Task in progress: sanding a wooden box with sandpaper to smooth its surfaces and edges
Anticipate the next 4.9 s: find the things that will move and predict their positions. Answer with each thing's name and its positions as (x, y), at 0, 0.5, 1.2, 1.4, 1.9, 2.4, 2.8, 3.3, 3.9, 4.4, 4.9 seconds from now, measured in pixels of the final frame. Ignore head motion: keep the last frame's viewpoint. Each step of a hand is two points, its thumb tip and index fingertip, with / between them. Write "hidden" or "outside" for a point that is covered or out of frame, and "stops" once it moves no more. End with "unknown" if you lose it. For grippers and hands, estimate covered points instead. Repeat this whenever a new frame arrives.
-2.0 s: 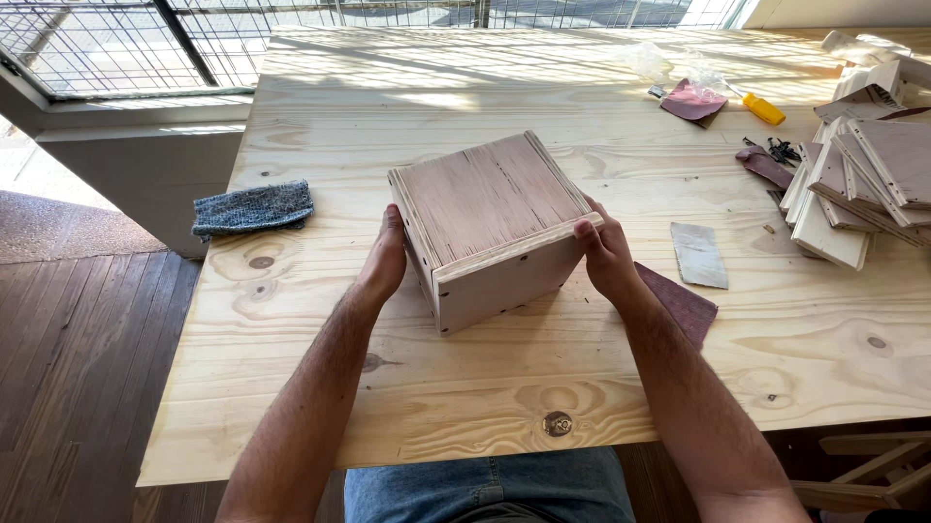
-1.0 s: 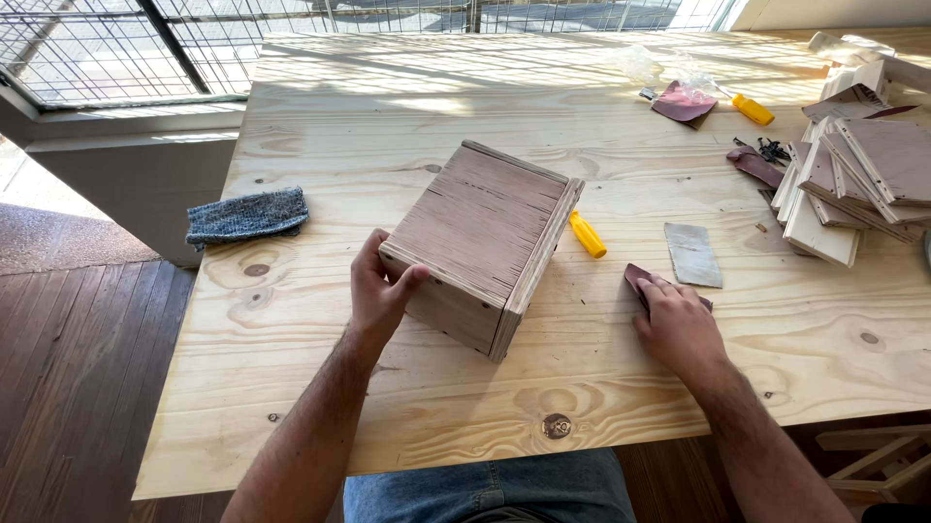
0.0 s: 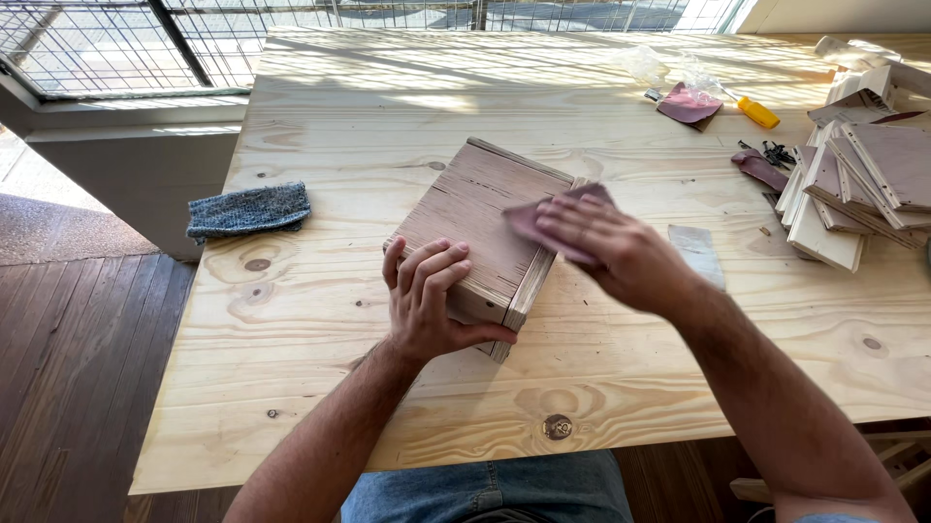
plywood box: (482, 243) (481, 243) (483, 244) (484, 243) (481, 243) (484, 244) (484, 243) (484, 241) (480, 223) (483, 215) (479, 214)
maroon sandpaper sheet: (560, 222) (570, 197) (542, 227) (532, 277) (529, 277) (547, 213) (536, 268) (521, 265) (517, 239) (471, 248) (468, 265)
left hand: (519, 342)/(467, 266) (519, 342)/(468, 269) (519, 338)/(467, 269) (520, 338)/(468, 269) (519, 338)/(466, 269) (518, 339)/(468, 269) (518, 333)/(466, 267) (517, 335)/(467, 267) (491, 302)/(449, 229) (496, 293)/(439, 213) (475, 273)/(435, 215)
right hand: (560, 255)/(536, 224) (573, 232)/(554, 198) (556, 262)/(526, 235) (535, 309)/(503, 290) (540, 318)/(504, 293) (555, 246)/(527, 226) (540, 305)/(507, 281) (533, 306)/(499, 279) (518, 276)/(497, 245) (480, 288)/(451, 250) (474, 306)/(444, 272)

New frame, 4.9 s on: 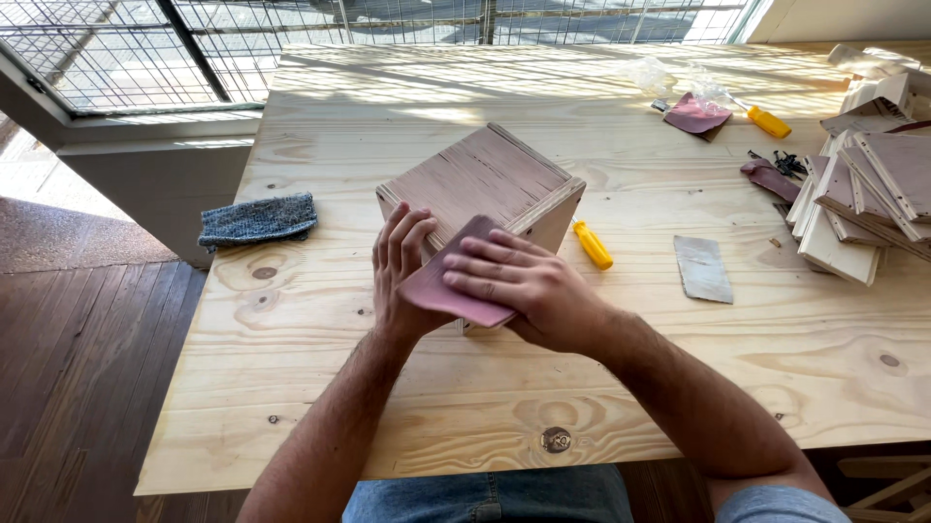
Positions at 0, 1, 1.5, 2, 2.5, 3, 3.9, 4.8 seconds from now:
maroon sandpaper sheet: (463, 275) (487, 215) (536, 169) (535, 171) (478, 222) (458, 276) (485, 263) (494, 234)
right hand: (470, 315)/(441, 281) (497, 242)/(475, 224) (537, 195)/(524, 174) (527, 202)/(515, 175) (475, 256)/(459, 232) (464, 315)/(439, 287) (489, 304)/(467, 272) (488, 264)/(474, 237)

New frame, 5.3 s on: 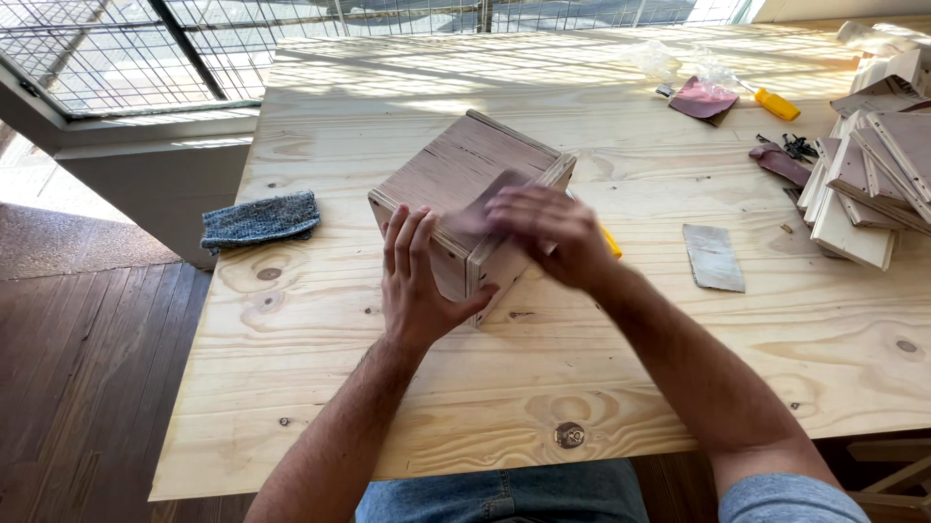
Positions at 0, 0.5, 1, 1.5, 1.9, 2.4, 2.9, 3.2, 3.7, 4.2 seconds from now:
maroon sandpaper sheet: (495, 206) (547, 159) (534, 171) (482, 231) (471, 242) (479, 242) (522, 180) (465, 271) (486, 236) (489, 220)
left hand: (500, 284)/(433, 215) (499, 285)/(410, 208) (496, 283)/(405, 210) (490, 276)/(410, 211) (487, 275)/(410, 212) (488, 277)/(414, 213) (488, 285)/(413, 215) (480, 270)/(412, 216) (495, 280)/(415, 212) (493, 281)/(412, 212)
right hand: (511, 236)/(488, 220) (548, 184)/(536, 163) (528, 203)/(516, 181) (477, 257)/(466, 237) (472, 271)/(457, 249) (490, 277)/(464, 255) (524, 211)/(508, 189) (474, 312)/(451, 286) (497, 273)/(472, 242) (500, 259)/(474, 231)

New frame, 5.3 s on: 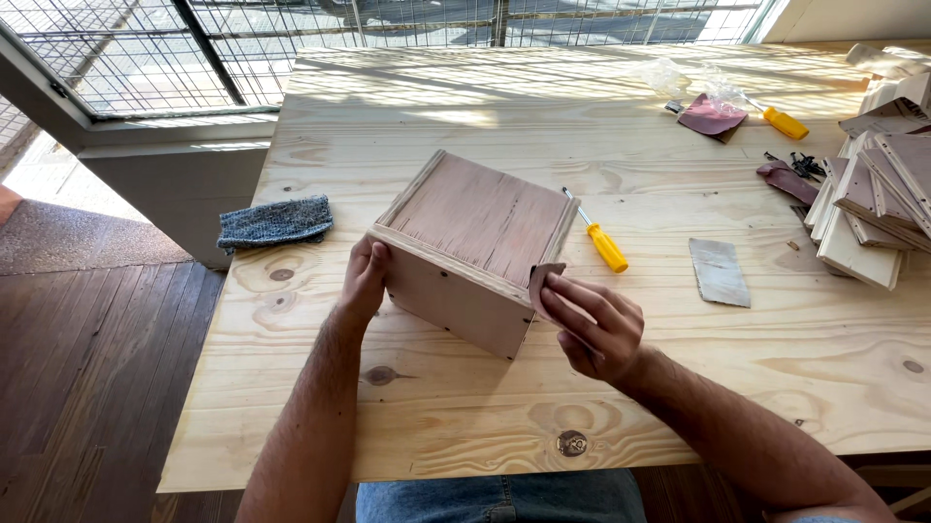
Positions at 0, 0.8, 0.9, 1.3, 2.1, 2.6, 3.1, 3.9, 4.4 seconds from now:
maroon sandpaper sheet: (548, 292) (543, 234) (559, 214) (536, 230) (526, 251) (571, 198) (527, 250) (525, 254) (567, 203)
left hand: (373, 241)/(401, 234) (475, 297)/(447, 242) (475, 298)/(445, 243) (455, 296)/(447, 242) (452, 287)/(448, 242) stops
right hand: (559, 335)/(538, 297) (559, 283)/(536, 248) (565, 259)/(547, 226) (546, 273)/(530, 246) (544, 291)/(516, 268) (577, 230)/(562, 208) (542, 295)/(516, 266) (543, 297)/(514, 268) (575, 240)/(560, 216)

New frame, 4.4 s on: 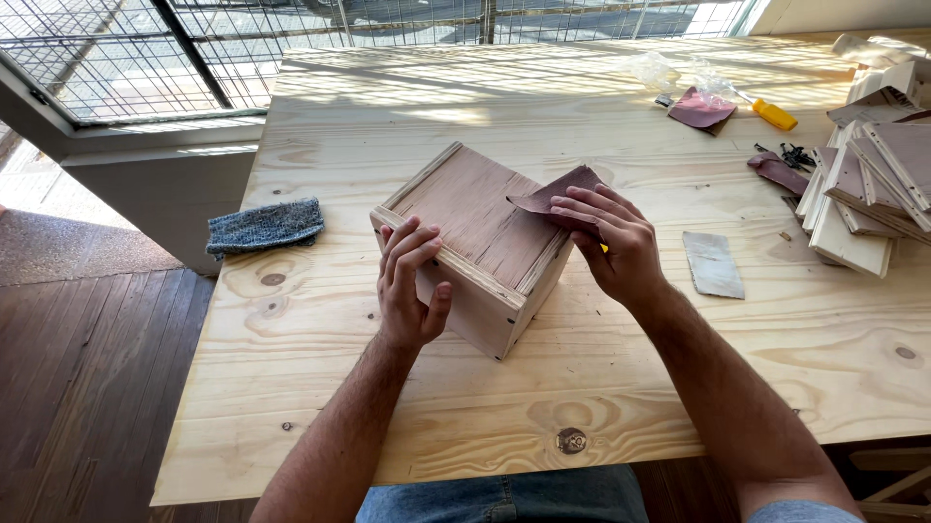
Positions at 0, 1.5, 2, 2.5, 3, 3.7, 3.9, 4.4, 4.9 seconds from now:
plywood box: (474, 244) (477, 244) (476, 245) (476, 246) (476, 244) (475, 244) (476, 246) (477, 244) (497, 247)
maroon sandpaper sheet: (561, 199) (574, 195) (519, 264) (551, 217) (531, 238) (523, 257) (552, 216) (552, 212) (609, 224)
left hand: (447, 288)/(441, 241) (448, 285)/(442, 240) (448, 287)/(442, 241) (447, 286)/(441, 242) (449, 283)/(441, 240) (448, 286)/(442, 241) (449, 285)/(443, 239) (545, 342)/(477, 259) (498, 321)/(439, 231)
right hand: (570, 237)/(554, 213) (582, 233)/(560, 205) (537, 310)/(506, 278) (563, 265)/(539, 231) (548, 294)/(517, 258) (540, 307)/(509, 267) (561, 265)/(538, 228) (557, 250)/(542, 223) (614, 245)/(605, 269)

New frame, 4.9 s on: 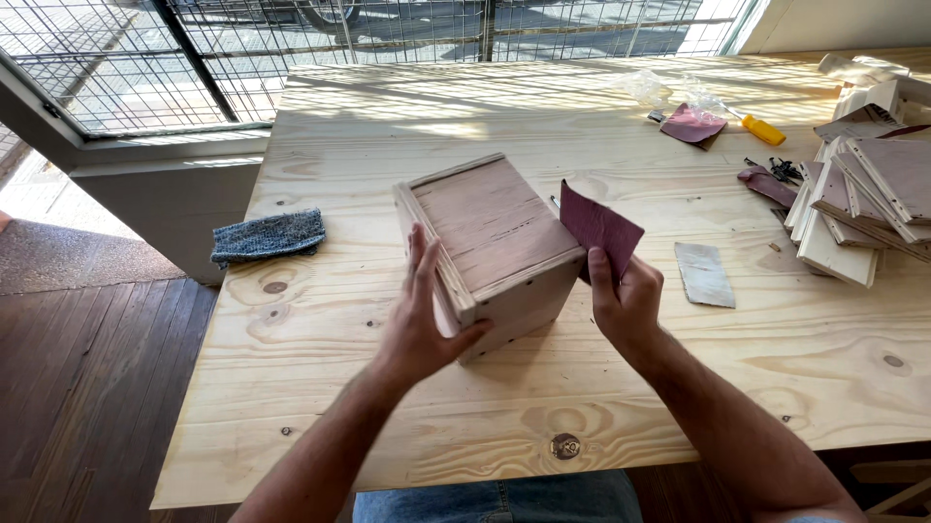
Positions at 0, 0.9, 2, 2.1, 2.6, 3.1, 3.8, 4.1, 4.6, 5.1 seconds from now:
maroon sandpaper sheet: (598, 232) (505, 286) (526, 253) (492, 299) (541, 240) (509, 287) (498, 302) (501, 298) (527, 248) (485, 307)
left hand: (491, 326)/(434, 238) (407, 269)/(404, 233) (447, 317)/(406, 235) (446, 317)/(407, 236) (442, 304)/(407, 237) (437, 297)/(408, 239) (433, 293)/(410, 237) (433, 292)/(410, 240) (438, 295)/(409, 238) (439, 296)/(408, 238)
right hand: (603, 252)/(595, 276) (517, 320)/(497, 287) (534, 293)/(519, 259) (515, 339)/(486, 306) (547, 285)/(531, 243) (523, 325)/(499, 290) (521, 341)/(488, 307) (523, 338)/(489, 306) (539, 288)/(522, 257) (516, 345)/(479, 311)

